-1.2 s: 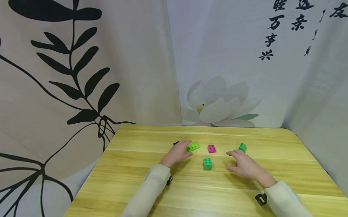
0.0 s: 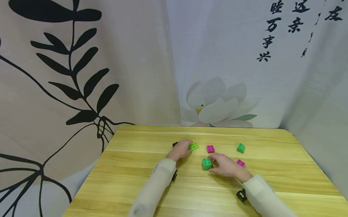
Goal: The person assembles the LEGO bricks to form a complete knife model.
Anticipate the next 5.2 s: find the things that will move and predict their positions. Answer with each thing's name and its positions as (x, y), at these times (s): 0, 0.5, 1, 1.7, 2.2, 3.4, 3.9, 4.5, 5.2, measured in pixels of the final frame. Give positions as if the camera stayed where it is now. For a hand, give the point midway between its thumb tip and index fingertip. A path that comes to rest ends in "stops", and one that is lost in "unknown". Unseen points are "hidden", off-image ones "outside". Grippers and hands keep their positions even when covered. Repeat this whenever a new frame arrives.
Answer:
lime green flat LEGO plate: (194, 146) (194, 147) (194, 150) (195, 153) (202, 158) (206, 161) stops
left hand: (189, 147) (189, 147) (189, 150) (192, 154) (199, 158) (204, 161) stops

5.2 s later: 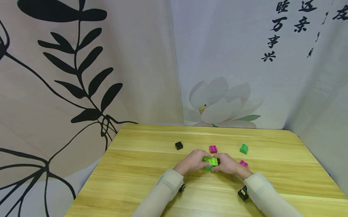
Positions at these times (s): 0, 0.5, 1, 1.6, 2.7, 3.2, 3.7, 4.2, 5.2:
black LEGO brick: (179, 145) (179, 145) (179, 145) (179, 145) (179, 145) (179, 145) (181, 148) (184, 151) (198, 152)
left hand: (209, 162) (208, 162) (208, 162) (198, 158) (179, 142) (179, 144) (180, 147) (184, 150) (197, 151)

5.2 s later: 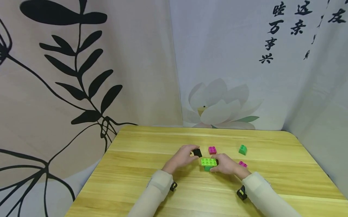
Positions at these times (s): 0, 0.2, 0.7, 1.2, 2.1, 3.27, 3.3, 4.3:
black LEGO brick: (197, 153) (200, 155) (205, 158) (207, 159) stops
left hand: (196, 152) (198, 154) (204, 157) (206, 159) stops

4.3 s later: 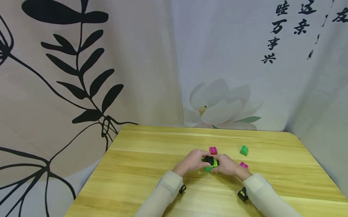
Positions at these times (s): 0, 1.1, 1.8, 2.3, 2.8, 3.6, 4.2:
magenta LEGO brick: (244, 166) (244, 166) (244, 166) (244, 166) (243, 167) (242, 166) (231, 162)
right hand: (206, 165) (214, 162) (230, 160) (234, 163) (237, 166) (235, 166) (226, 162)

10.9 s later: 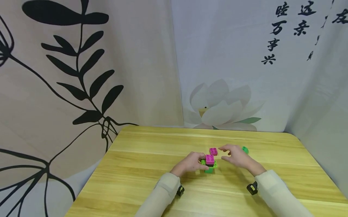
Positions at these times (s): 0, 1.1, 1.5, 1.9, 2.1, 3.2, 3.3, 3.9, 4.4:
right hand: (216, 153) (210, 150) (209, 151) (210, 151) (211, 152) (214, 151) (214, 151) (210, 153) (207, 155)

